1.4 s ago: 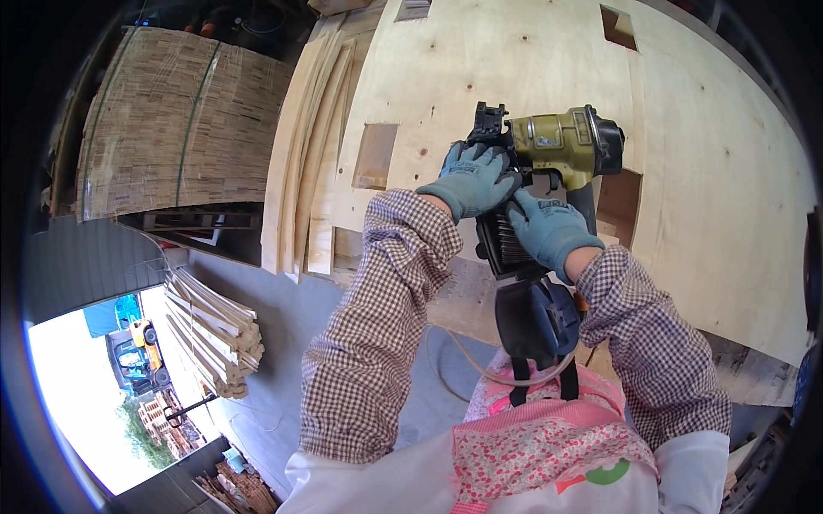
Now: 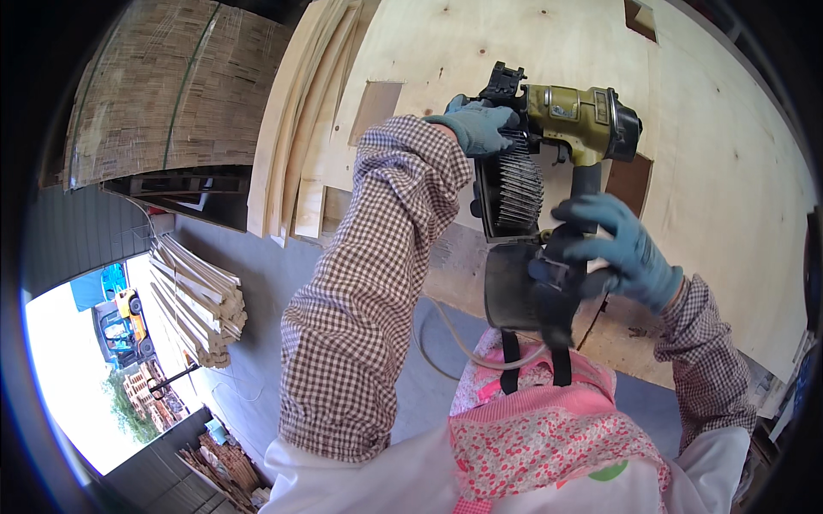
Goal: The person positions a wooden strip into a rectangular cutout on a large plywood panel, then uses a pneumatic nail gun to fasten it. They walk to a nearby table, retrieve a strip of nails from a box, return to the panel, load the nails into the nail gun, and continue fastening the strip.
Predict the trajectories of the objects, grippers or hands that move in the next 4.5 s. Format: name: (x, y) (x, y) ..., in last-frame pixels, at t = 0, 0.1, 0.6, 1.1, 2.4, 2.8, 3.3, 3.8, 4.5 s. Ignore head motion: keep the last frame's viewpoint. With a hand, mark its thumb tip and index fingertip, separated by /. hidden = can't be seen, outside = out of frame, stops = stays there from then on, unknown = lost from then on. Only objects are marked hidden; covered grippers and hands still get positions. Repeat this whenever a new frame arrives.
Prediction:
olive and black pneumatic coil nail gun: (547, 157) (548, 157) (551, 156) (551, 150) (554, 147) (545, 151) (545, 153) (549, 153) (566, 148)
left hand: (509, 145)/(511, 123) (506, 143)/(510, 122) (494, 131)/(512, 119) (474, 94)/(482, 82) (444, 96)/(456, 70) (484, 60)/(474, 64) (498, 145)/(497, 124) (503, 144)/(500, 126) (464, 345)/(459, 320)
right hand: (585, 276)/(573, 241) (592, 196)/(581, 156) (522, 189)/(538, 165) (527, 189)/(539, 167) (526, 223)/(542, 192) (517, 211)/(538, 168) (518, 211)/(539, 165) (541, 204)/(553, 165) (593, 148)/(581, 146)

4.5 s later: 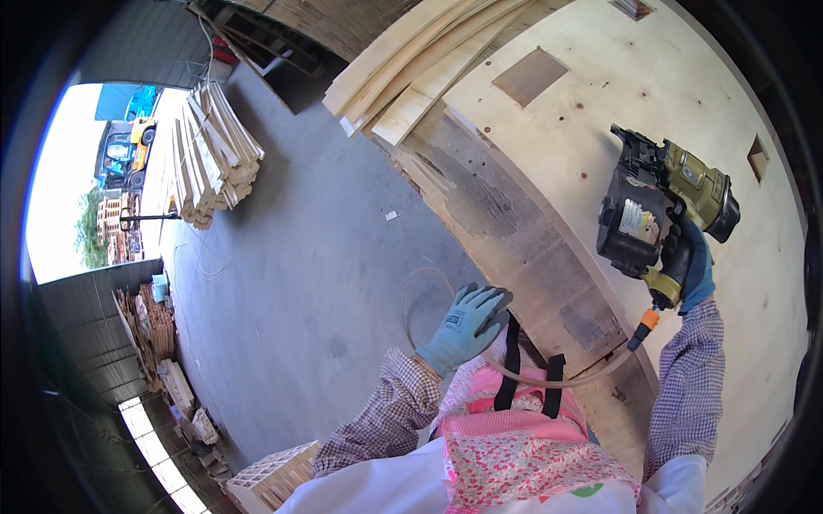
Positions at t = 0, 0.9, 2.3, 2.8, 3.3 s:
olive and black pneumatic coil nail gun: (666, 208) (692, 219) (572, 176) (504, 138) (508, 158)
left hand: (496, 321)/(506, 295) (429, 160)/(430, 150) (476, 121)/(477, 117) (479, 123)/(482, 115) (453, 110)/(459, 109)
right hand: (687, 222)/(677, 215) (699, 245)/(700, 237) (580, 196)/(576, 203) (491, 163)/(495, 166) (487, 197)/(490, 191)

